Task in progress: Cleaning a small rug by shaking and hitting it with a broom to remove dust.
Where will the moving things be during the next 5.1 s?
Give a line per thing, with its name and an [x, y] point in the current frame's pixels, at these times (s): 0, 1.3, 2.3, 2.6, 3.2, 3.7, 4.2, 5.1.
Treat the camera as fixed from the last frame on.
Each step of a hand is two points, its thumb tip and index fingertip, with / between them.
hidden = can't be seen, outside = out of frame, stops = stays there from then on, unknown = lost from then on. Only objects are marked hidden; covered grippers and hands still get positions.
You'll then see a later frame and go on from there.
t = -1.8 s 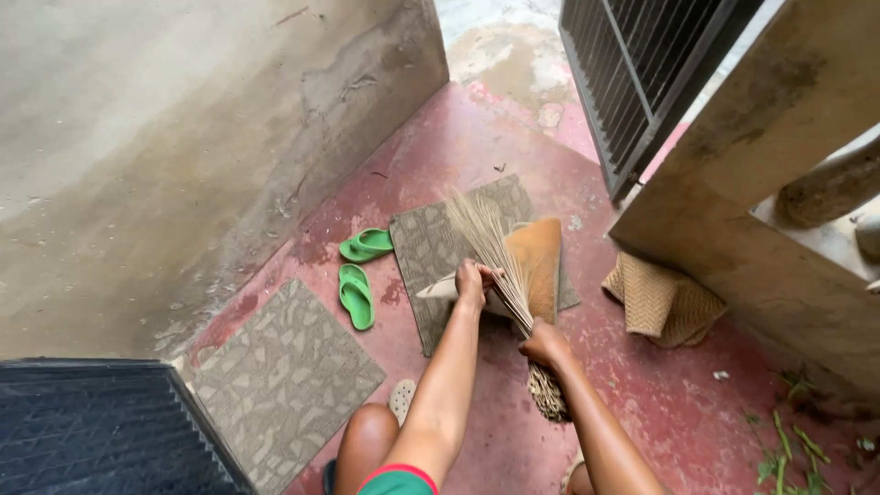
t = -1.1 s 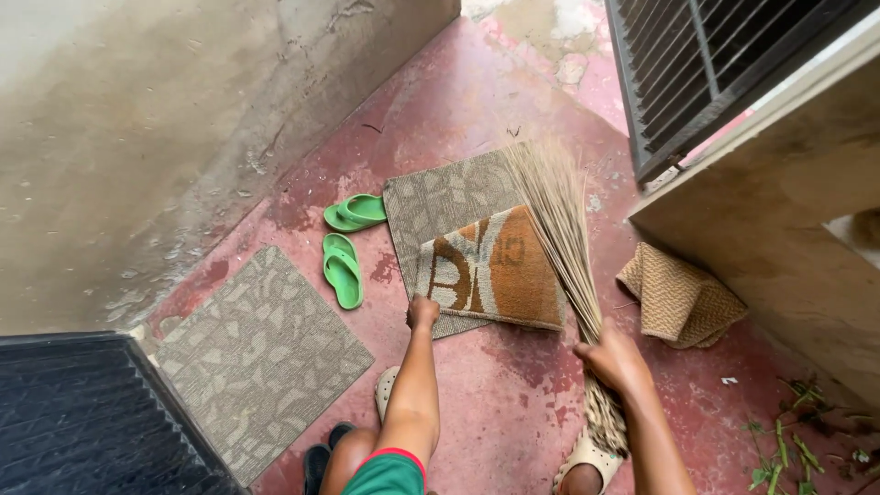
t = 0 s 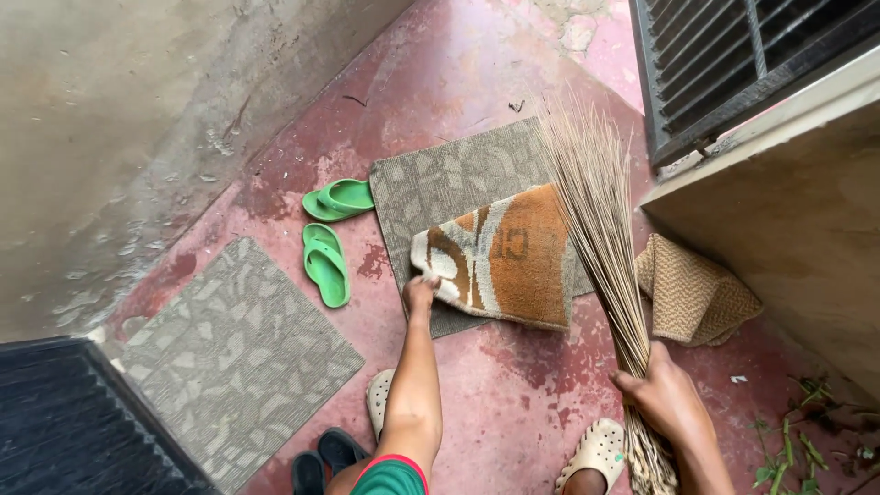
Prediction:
orange and white patterned rug: [498, 261] [513, 164] [484, 122] [478, 156] [440, 135] [515, 197] [556, 215] [494, 265]
straw hand broom: [613, 275] [672, 238] [683, 249] [685, 252] [691, 259] [692, 254] [699, 250] [707, 251]
left hand: [434, 277]/[433, 276] outside/[472, 5] outside [422, 173]/[426, 173] [394, 67]/[393, 69] [489, 137]/[487, 123] [515, 118]/[513, 129] [472, 226]/[460, 231]
right hand: [620, 373]/[639, 367] [619, 323]/[631, 310] [640, 332]/[667, 320] [641, 337]/[671, 329] [646, 343]/[674, 335] [643, 341]/[662, 336] [653, 337]/[688, 332] [656, 343]/[695, 337]

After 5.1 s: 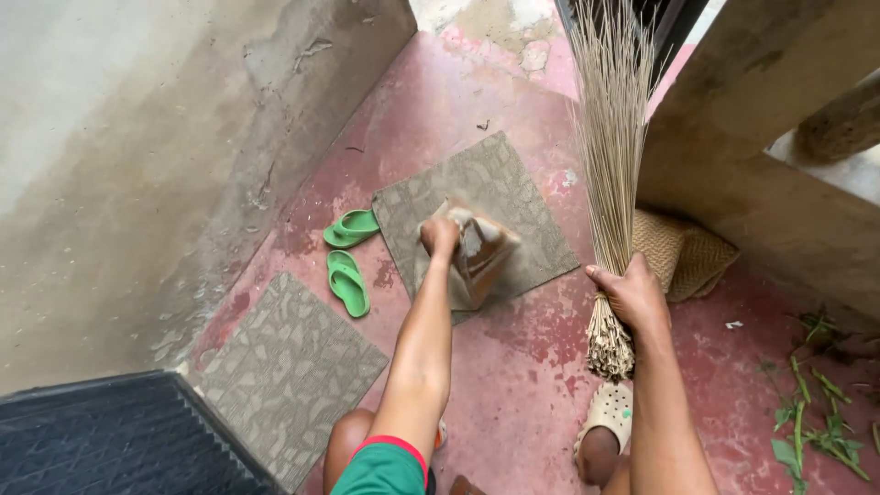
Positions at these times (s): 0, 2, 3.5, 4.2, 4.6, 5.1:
orange and white patterned rug: [477, 252] [458, 205] [448, 241] [478, 245] stops
straw hand broom: [612, 193] [545, 240] [546, 253] [553, 232] [576, 167] [597, 147]
left hand: [452, 221]/[443, 227] [430, 224]/[426, 220] [398, 186]/[399, 187] [430, 262]/[431, 259] [446, 272]/[448, 274] [427, 258]/[429, 263]
right hand: [585, 271]/[625, 266] [533, 296]/[549, 287] [549, 301]/[553, 303] [541, 293]/[543, 287] [527, 288]/[540, 265] [564, 243]/[583, 225]

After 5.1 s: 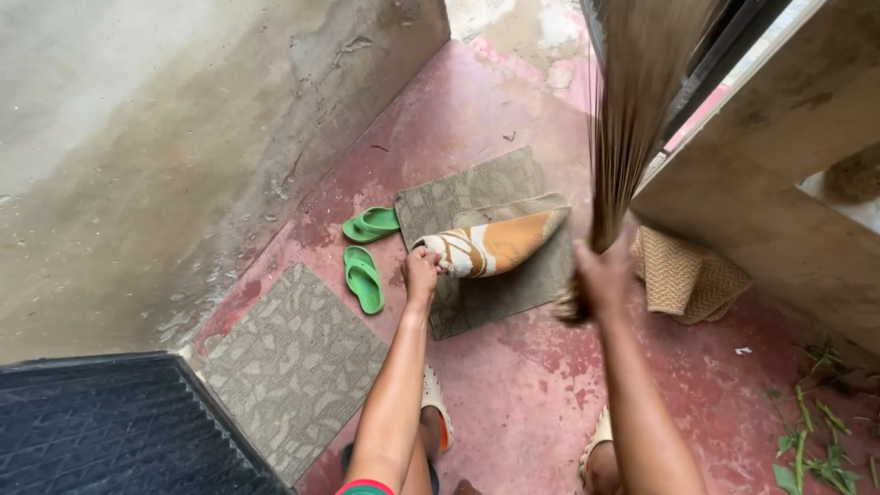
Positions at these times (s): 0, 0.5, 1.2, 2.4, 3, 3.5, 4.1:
orange and white patterned rug: [495, 241] [500, 258] [484, 257] [470, 289] [472, 280] [460, 288] [458, 288]
straw hand broom: [619, 151] [610, 152] [509, 247] [602, 292] [604, 274] [574, 290] [569, 284]
left hand: [438, 251]/[440, 256] [448, 266]/[447, 259] [446, 260]/[452, 253] [418, 257]/[420, 259] [416, 257]/[416, 264] [415, 250]/[417, 257] [410, 254]/[416, 253]
right hand: [579, 243]/[598, 226] [584, 234]/[599, 223] [559, 289]/[562, 279] [632, 330]/[639, 326] [624, 316]/[632, 314] [606, 329]/[610, 326] [588, 329]/[602, 332]

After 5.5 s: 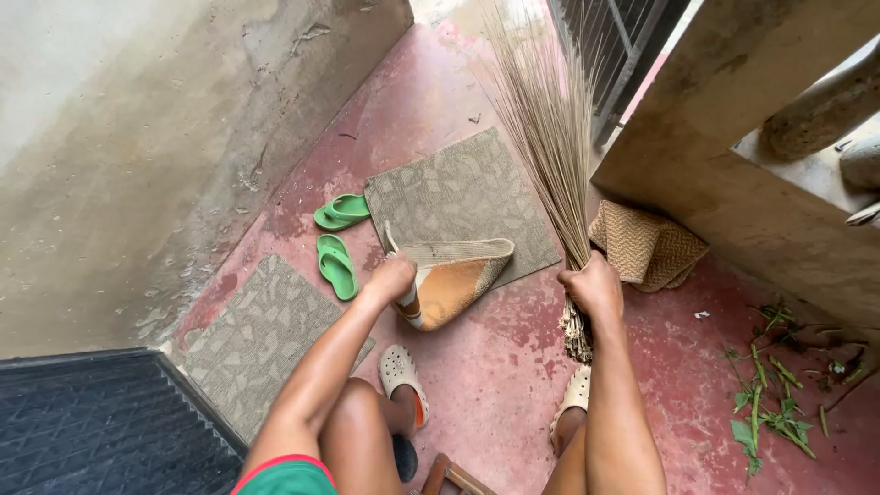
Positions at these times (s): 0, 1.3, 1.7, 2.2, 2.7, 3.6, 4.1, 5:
orange and white patterned rug: [447, 278] [475, 285] [482, 276] [484, 271] [483, 271] [474, 133] [451, 184] [432, 243]
straw hand broom: [564, 186] [551, 223] [507, 169] [509, 162] [510, 162] [599, 152] [594, 163] [557, 218]
left hand: [406, 276]/[408, 273] [491, 346]/[505, 341] [448, 307]/[452, 297] [498, 225]/[497, 230] [497, 232]/[496, 233] [475, 62]/[466, 86] [381, 207]/[373, 208] [392, 243]/[385, 239]
right hand: [564, 277]/[582, 267] [531, 282]/[539, 284] [520, 268]/[544, 228] [535, 275]/[533, 228] [535, 278]/[534, 234] [568, 244]/[601, 235] [566, 254]/[599, 244] [557, 273]/[563, 272]

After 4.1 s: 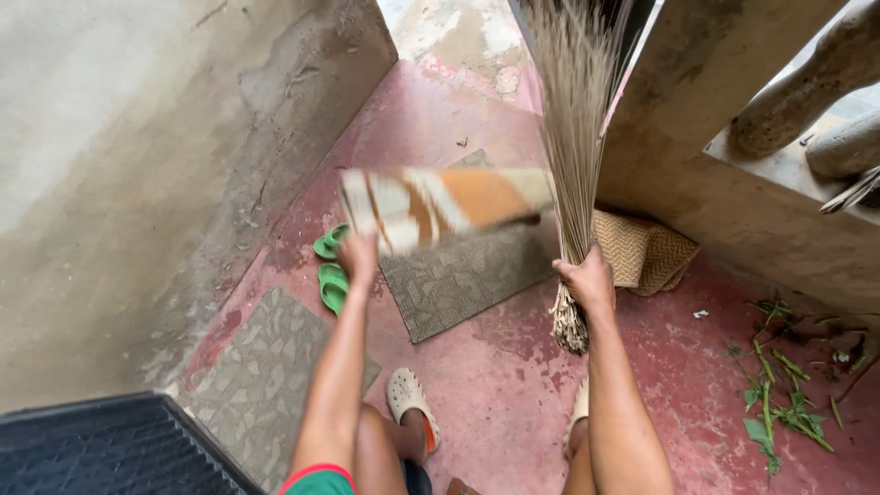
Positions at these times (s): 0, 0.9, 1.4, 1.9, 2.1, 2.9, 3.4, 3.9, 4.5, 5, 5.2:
orange and white patterned rug: [440, 203] [425, 261] [429, 255] [428, 266] [431, 265] [424, 286] [417, 272] [422, 266] [418, 281] [424, 274] [426, 278]
straw hand broom: [573, 172] [546, 227] [541, 238] [538, 267] [547, 169] [517, 299] [474, 290] [460, 268] [487, 300] [488, 309] [552, 254]
left hand: [374, 231]/[367, 232] [387, 264]/[379, 261] [400, 257]/[392, 256] [392, 267]/[387, 260] [399, 266]/[391, 256] [392, 264]/[387, 259] [397, 261]/[391, 255] [404, 256]/[398, 250] [398, 255]/[393, 251] [402, 254]/[394, 250] [399, 262]/[392, 257]
right hand: [556, 262]/[587, 249] [551, 281]/[557, 279] [541, 285]/[552, 285] [547, 316]/[556, 316] [519, 265]/[553, 234] [541, 329]/[551, 321] [511, 331]/[514, 319] [493, 297]/[493, 312] [532, 303]/[542, 297] [519, 340]/[519, 332] [566, 296]/[574, 290]

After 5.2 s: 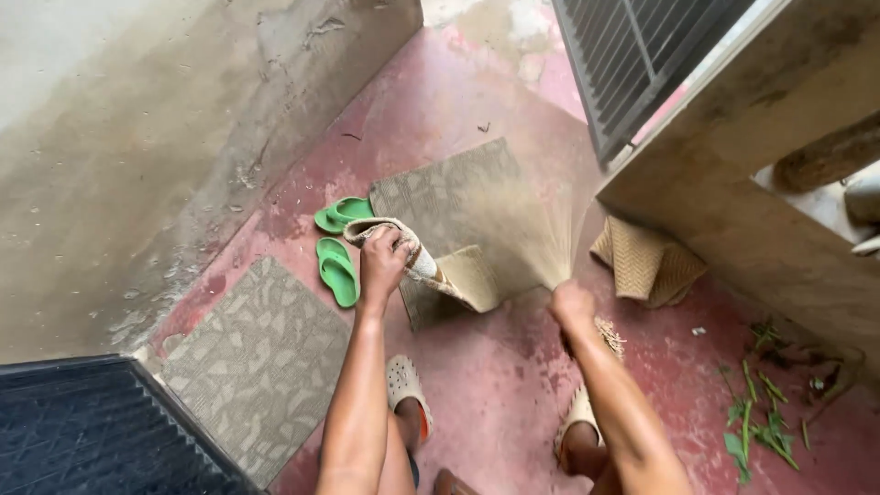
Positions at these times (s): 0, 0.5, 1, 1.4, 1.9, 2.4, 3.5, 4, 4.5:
orange and white patterned rug: [437, 269] [433, 261] [468, 162] [475, 207] [469, 254] [469, 261] [465, 270] [460, 271] [435, 277]
straw hand broom: [550, 254] [538, 274] [589, 210] [606, 192] [557, 188] [569, 149] [576, 182] [614, 154] [609, 153]
left hand: [411, 250]/[403, 244] [404, 241]/[396, 236] [467, 117]/[470, 113] [427, 225]/[436, 220] [440, 286]/[444, 283] [424, 278]/[432, 274] [412, 271]/[424, 267] [402, 257]/[410, 252] [374, 236]/[379, 226]
right hand: [560, 298]/[568, 292] [554, 316]/[567, 308] [580, 284]/[610, 270] [588, 274]/[617, 268] [526, 294]/[545, 268] [534, 259]/[542, 250] [535, 272]/[540, 250] [550, 244]/[556, 232] [581, 231]/[592, 225]

